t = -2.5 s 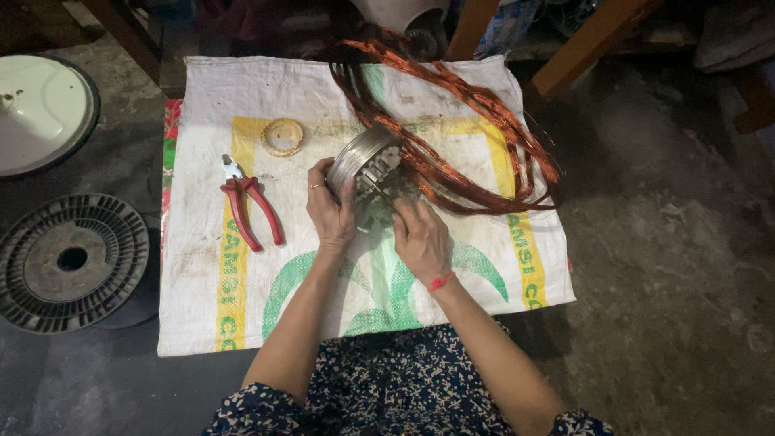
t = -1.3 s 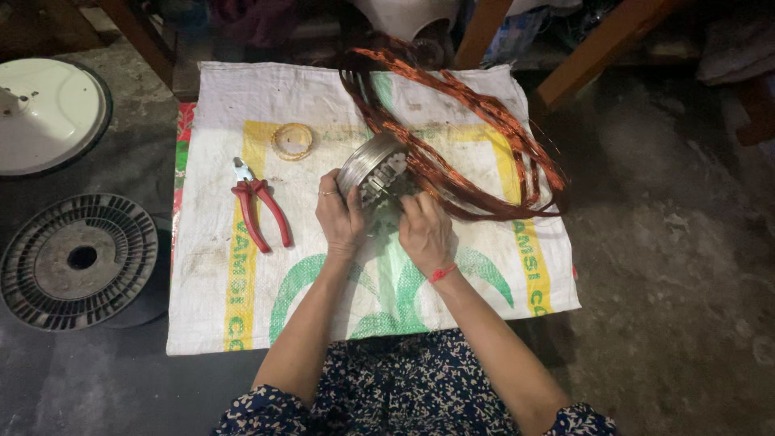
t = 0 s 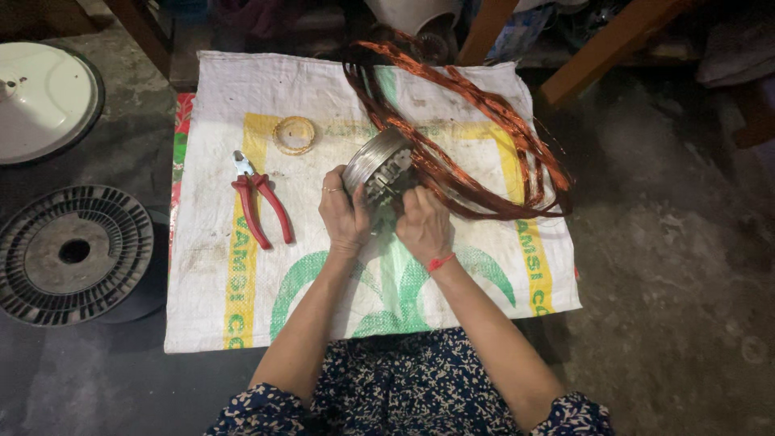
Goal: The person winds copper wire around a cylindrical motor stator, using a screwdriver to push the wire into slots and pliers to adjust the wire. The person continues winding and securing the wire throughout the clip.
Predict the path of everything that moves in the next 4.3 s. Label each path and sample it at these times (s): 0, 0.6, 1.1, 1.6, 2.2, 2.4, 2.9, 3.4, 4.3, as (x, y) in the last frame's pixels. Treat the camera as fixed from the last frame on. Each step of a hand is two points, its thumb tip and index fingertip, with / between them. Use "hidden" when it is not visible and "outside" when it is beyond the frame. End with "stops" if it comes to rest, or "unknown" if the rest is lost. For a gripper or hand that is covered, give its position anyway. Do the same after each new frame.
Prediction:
cylindrical metal motor stator: (379, 167) (386, 172) (385, 180) (382, 181) (379, 181) (378, 180) (378, 182) (376, 183) (378, 176)
screwdriver with yellow-green and black handle: (401, 202) (407, 205) (404, 209) (402, 209) (408, 222) (403, 216) (395, 213) (399, 210) (420, 217)
left hand: (360, 182)/(346, 168) (408, 95)/(375, 124) (411, 128)/(381, 139) (405, 133)/(390, 139) (401, 131)/(383, 139) (401, 130)/(375, 133) (399, 132)/(388, 132) stops
right hand: (410, 213)/(410, 202) (403, 209)/(414, 210) (401, 211)/(407, 208) (401, 209)/(408, 212) (408, 224)/(413, 226) (400, 218)/(407, 219) (396, 217)/(400, 219) (405, 216)/(405, 207) (417, 220)/(423, 218)

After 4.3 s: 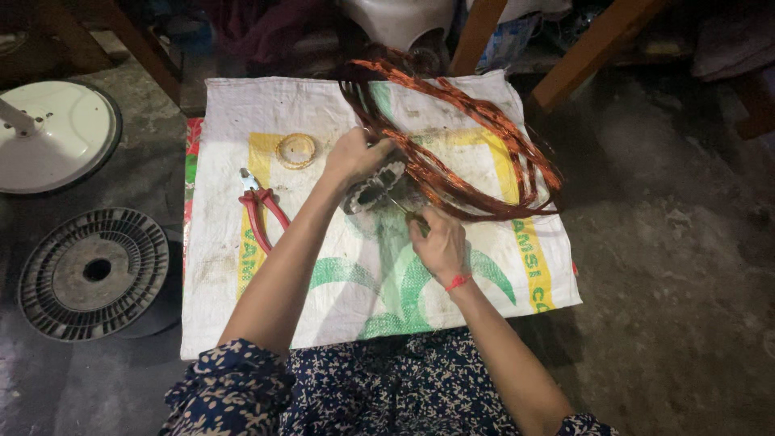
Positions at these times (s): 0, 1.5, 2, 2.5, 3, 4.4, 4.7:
left hand: (392, 142)/(380, 144) (395, 126)/(385, 126) (399, 127)/(378, 133) (401, 127)/(377, 137) (401, 125)/(378, 132) (404, 130)/(378, 142) (395, 134)/(379, 141)

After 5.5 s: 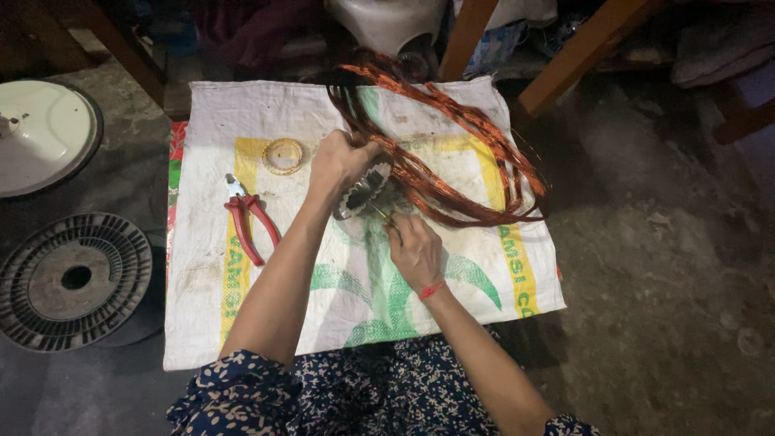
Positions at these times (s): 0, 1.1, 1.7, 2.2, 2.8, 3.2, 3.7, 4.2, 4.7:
cylindrical metal motor stator: (362, 185) (361, 184) (362, 185) (364, 188) (359, 190) (363, 188) (369, 176) stops
screwdriver with yellow-green and black handle: (391, 224) (402, 224) (402, 223) (414, 219) (418, 219) (412, 215) (408, 220) (396, 209) (396, 206)
left hand: (380, 144)/(364, 147) (381, 146)/(363, 146) (382, 147)/(364, 151) (385, 148)/(370, 152) (399, 152)/(382, 147) (395, 150)/(381, 148) (395, 135)/(378, 134) (403, 138)/(372, 139) (403, 140)/(379, 139)
right hand: (391, 227)/(395, 217) (400, 222)/(402, 221) (400, 222)/(402, 219) (411, 218)/(411, 213) (403, 216)/(410, 220) (405, 216)/(411, 213) (404, 219)/(408, 214) (394, 210)/(399, 211) (397, 213)/(396, 215)

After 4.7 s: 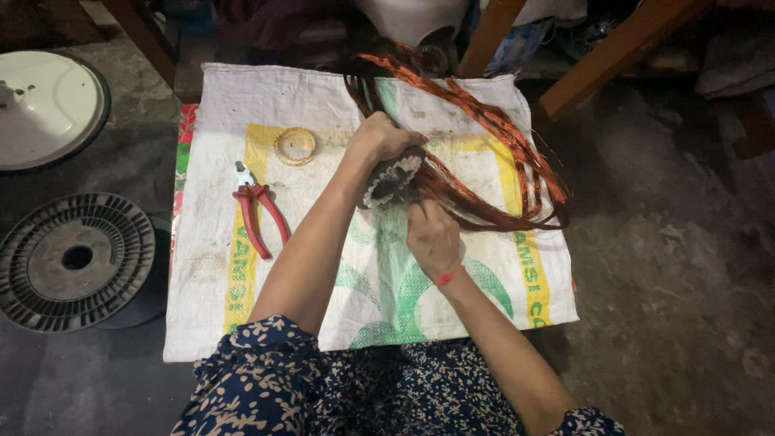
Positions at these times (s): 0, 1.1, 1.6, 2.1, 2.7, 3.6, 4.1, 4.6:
cylindrical metal motor stator: (390, 176) (378, 180) (378, 179) (378, 182) (375, 188) (373, 171) (383, 180) (381, 184)
screwdriver with yellow-green and black handle: (412, 207) (428, 233) (417, 228) (400, 214) (403, 214) (414, 224) (408, 222) (406, 219)
left hand: (423, 140)/(397, 138) (405, 145)/(396, 147) (404, 140)/(398, 142) (407, 146)/(398, 148) (401, 154)/(389, 160) (383, 121)/(374, 141) (404, 136)/(392, 145) (400, 142)/(385, 152)
right hand: (413, 215)/(412, 216) (423, 231)/(426, 227) (415, 230)/(418, 226) (403, 221)/(405, 216) (403, 218)/(407, 214) (405, 220)/(411, 220) stops

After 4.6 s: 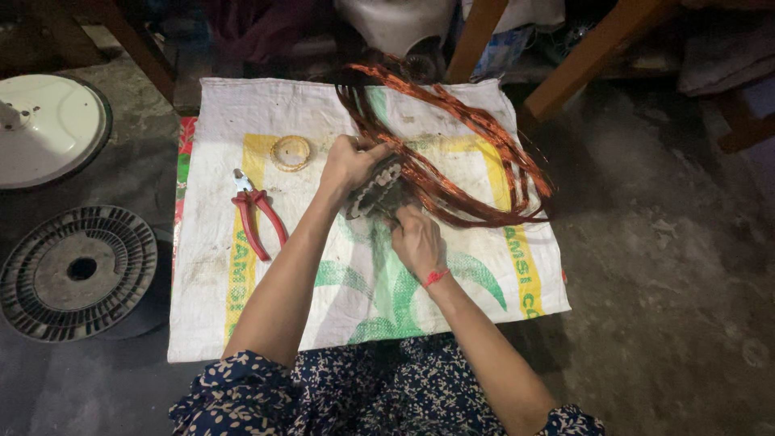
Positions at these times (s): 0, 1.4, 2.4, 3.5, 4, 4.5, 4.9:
screwdriver with yellow-green and black handle: (396, 218) (420, 253) stops
right hand: (401, 226)/(400, 222) (382, 222)/(395, 198) (331, 220)/(391, 182) (338, 215)/(388, 180) (346, 217)/(395, 182) (332, 229)/(388, 188) (336, 224)/(387, 184)

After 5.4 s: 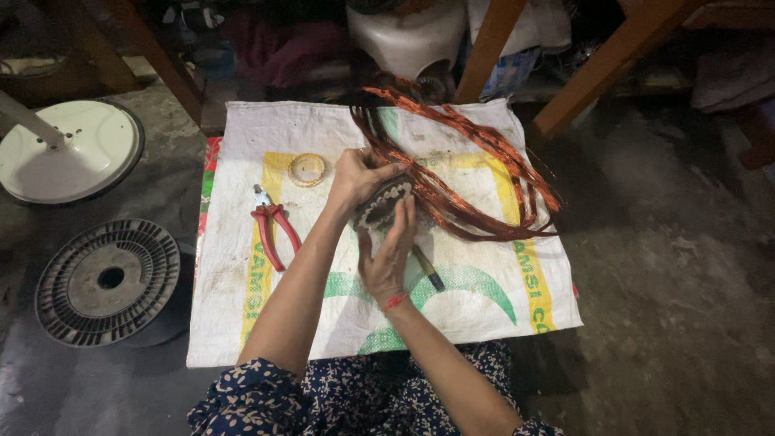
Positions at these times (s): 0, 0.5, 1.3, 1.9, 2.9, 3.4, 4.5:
screwdriver with yellow-green and black handle: (425, 264) (425, 264) (425, 264) (422, 254) (436, 248) (446, 257) (446, 257)
left hand: (403, 165)/(383, 173) (404, 162)/(387, 158) (406, 160)/(383, 170) (382, 220)/(349, 187) (426, 189)/(394, 170) (397, 151)/(380, 173) (362, 201)/(366, 200)
right hand: (359, 229)/(402, 201) (361, 223)/(404, 195) (361, 222)/(402, 190) (413, 263)/(430, 242) (435, 254)/(441, 243) (395, 239)/(397, 218) (389, 233)/(388, 225)

